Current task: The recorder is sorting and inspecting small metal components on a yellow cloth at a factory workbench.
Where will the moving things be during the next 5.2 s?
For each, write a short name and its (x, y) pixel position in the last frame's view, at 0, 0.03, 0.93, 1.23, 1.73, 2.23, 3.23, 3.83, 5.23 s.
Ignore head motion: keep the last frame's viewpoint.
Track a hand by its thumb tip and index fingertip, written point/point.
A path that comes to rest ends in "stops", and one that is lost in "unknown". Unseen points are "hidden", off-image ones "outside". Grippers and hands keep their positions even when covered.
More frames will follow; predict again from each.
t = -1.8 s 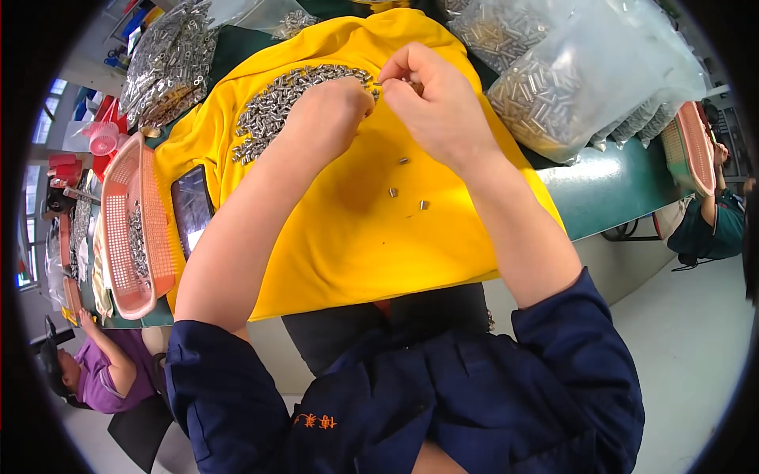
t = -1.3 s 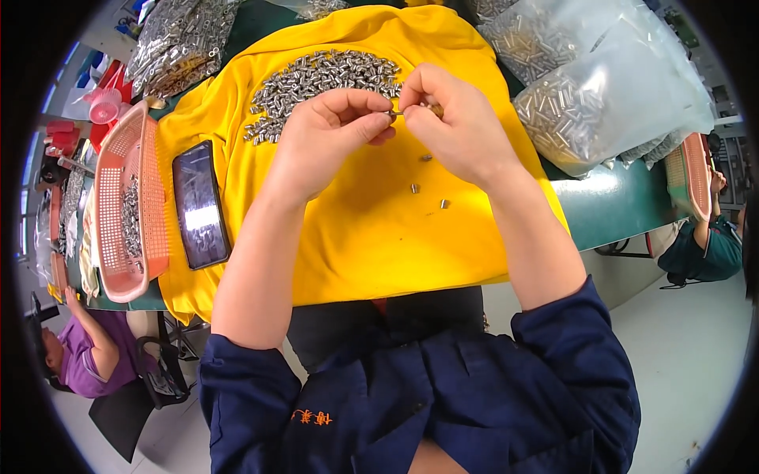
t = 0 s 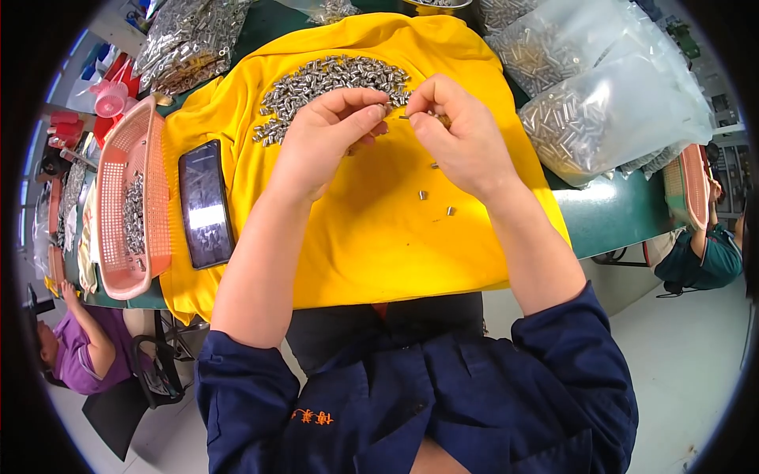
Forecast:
thin metal gauge tool: (414, 117) (413, 116) (449, 76) (439, 77) (440, 77) (436, 81) (410, 125) (411, 115) (450, 78)
small metal cylinder: (387, 108) (389, 110) (437, 164) (447, 204) stops
left hand: (374, 110)/(381, 100) (375, 110)/(383, 100) (410, 155)/(419, 154) (434, 169)/(439, 162) (377, 124)/(383, 119) (381, 129)/(385, 121) (388, 132)/(387, 122) (374, 115)/(385, 103) (405, 172)/(413, 161)
right hand: (420, 118)/(421, 112) (420, 117)/(419, 113) (450, 77)/(448, 75) (446, 79)/(442, 77) (445, 79)/(440, 75) (443, 85)/(439, 84) (412, 126)/(412, 122) (421, 114)/(418, 113) (457, 79)/(453, 77)

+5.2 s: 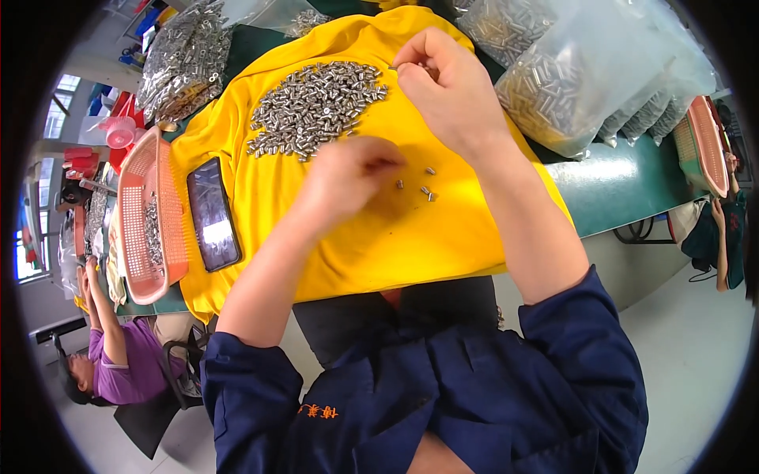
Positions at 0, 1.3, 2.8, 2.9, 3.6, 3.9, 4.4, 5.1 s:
thin metal gauge tool: (400, 68) (378, 117) (378, 114) (376, 115) (397, 74) (392, 76) (386, 82) (374, 119)
small metal cylinder: hidden (360, 122) (362, 120) (363, 122) (428, 172) stops
small metal cylinder: hidden hidden hidden hidden hidden hidden (333, 140) (352, 125)
left hand: (384, 165)/(391, 153) (357, 130)/(360, 116) (350, 123)/(355, 111) (352, 124)/(356, 112) (419, 176)/(427, 161) (328, 142)/(325, 129) (332, 144)/(329, 138) (354, 129)/(359, 117)
right hand: (406, 67)/(404, 66) (382, 116)/(377, 115) (376, 116)/(377, 113) (377, 119)/(379, 113) (401, 78)/(402, 73) (398, 80)/(399, 75) (392, 85)/(393, 81) (380, 118)/(378, 119)

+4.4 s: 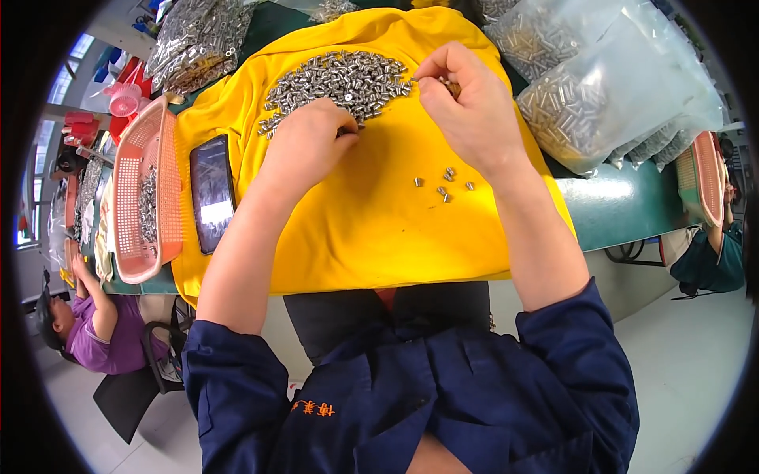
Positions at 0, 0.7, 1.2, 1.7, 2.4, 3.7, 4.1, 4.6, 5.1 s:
thin metal gauge tool: (420, 79) (402, 114) (397, 113) (401, 108) (402, 114) (415, 85) (402, 110) stops
small metal cylinder: (353, 130) (383, 117) (381, 113) (375, 105) (389, 117) (478, 184) stops
left hand: (349, 135)/(346, 128) (379, 122)/(384, 110) (374, 116)/(375, 105) (365, 112)/(373, 100) (376, 116)/(381, 105) (363, 125)/(370, 117) (371, 114)/(380, 103) (379, 118)/(387, 110) (372, 121)/(378, 105)
right hand: (426, 83)/(426, 79) (409, 114)/(407, 115) (405, 109)/(405, 109) (410, 108)/(408, 106) (401, 114)/(404, 108) (420, 86)/(420, 84) (409, 108)/(407, 108) (403, 117)/(405, 111) (403, 112)/(405, 107)

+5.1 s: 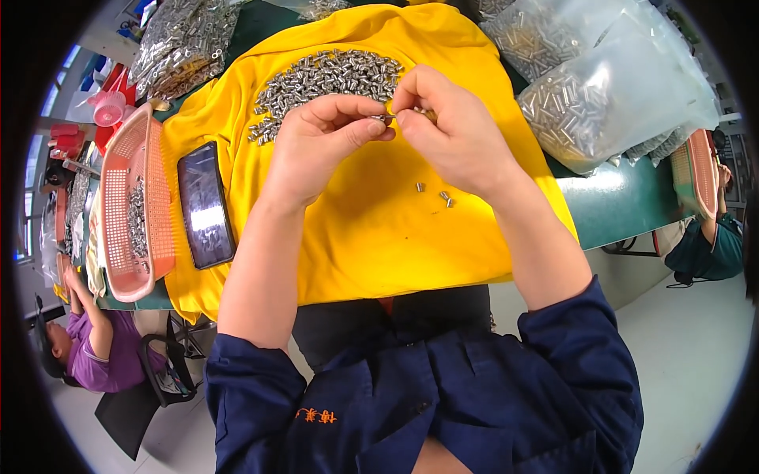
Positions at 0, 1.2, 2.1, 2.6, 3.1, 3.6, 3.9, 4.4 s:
thin metal gauge tool: (402, 114) (402, 109) (403, 94) (431, 68) (423, 79) (407, 112) (403, 116) (407, 102)
small metal cylinder: (383, 118) (383, 112) (376, 98) (478, 206) stops
left hand: (372, 123)/(379, 107) (372, 116)/(381, 102) (366, 105)/(371, 95) (380, 119)/(386, 106) (372, 110)/(373, 105) (379, 117)/(384, 104) (382, 121)/(389, 111) (375, 111)/(384, 95)
right hand: (407, 115)/(408, 109) (410, 110)/(411, 107) (412, 96)/(408, 95) (437, 72)/(436, 70) (425, 83)/(425, 80) (411, 114)/(409, 110) (405, 120)/(411, 113) (412, 104)/(412, 101)

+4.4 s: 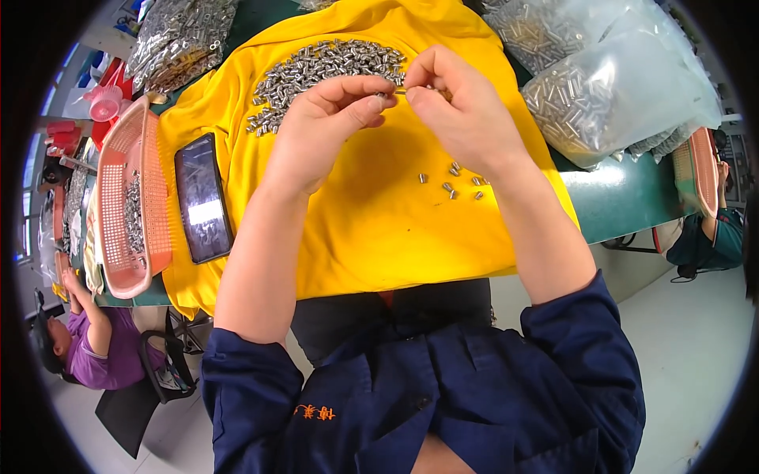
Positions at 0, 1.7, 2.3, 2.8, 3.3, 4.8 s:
thin metal gauge tool: (409, 91) (432, 57) (425, 71) (413, 103) (408, 94) (435, 57)
small metal cylinder: (384, 96) (480, 193) stops
small metal cylinder: hidden hidden (377, 114) (396, 105) (384, 100) hidden
left hand: (376, 100)/(384, 84) (328, 136)/(331, 126) (363, 122)/(368, 113) (388, 108)/(390, 96) (373, 107)/(377, 98) (409, 146)/(418, 135)
right hand: (414, 93)/(413, 90) (437, 59)/(434, 58) (430, 73)/(426, 72) (421, 98)/(416, 98) (416, 95)/(410, 93) (443, 60)/(439, 63)

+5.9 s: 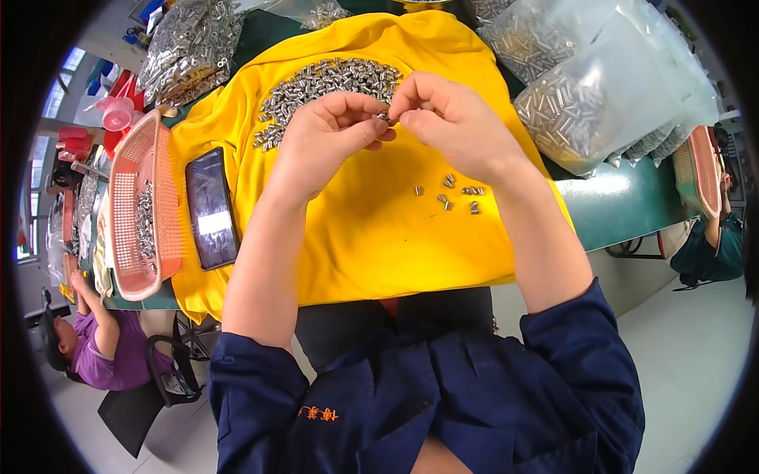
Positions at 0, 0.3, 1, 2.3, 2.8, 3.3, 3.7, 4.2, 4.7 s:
thin metal gauge tool: (402, 118) (398, 123) (403, 124) (411, 113) (394, 119) (434, 88) (417, 108) (430, 77) (410, 89)
left hand: (378, 123)/(381, 113) (377, 124)/(385, 114) (384, 134)/(386, 123) (377, 122)/(378, 107) (377, 131)/(377, 121) (272, 57)/(274, 52) outside (305, 15)/(307, 9) (344, 115)/(343, 106)
right hand: (407, 117)/(401, 119) (402, 122)/(397, 121) (404, 125)/(405, 122) (415, 112)/(416, 108) (396, 123)/(400, 114) (434, 95)/(436, 87) (419, 116)/(422, 108) (435, 88)/(437, 79) (416, 94)/(418, 87)

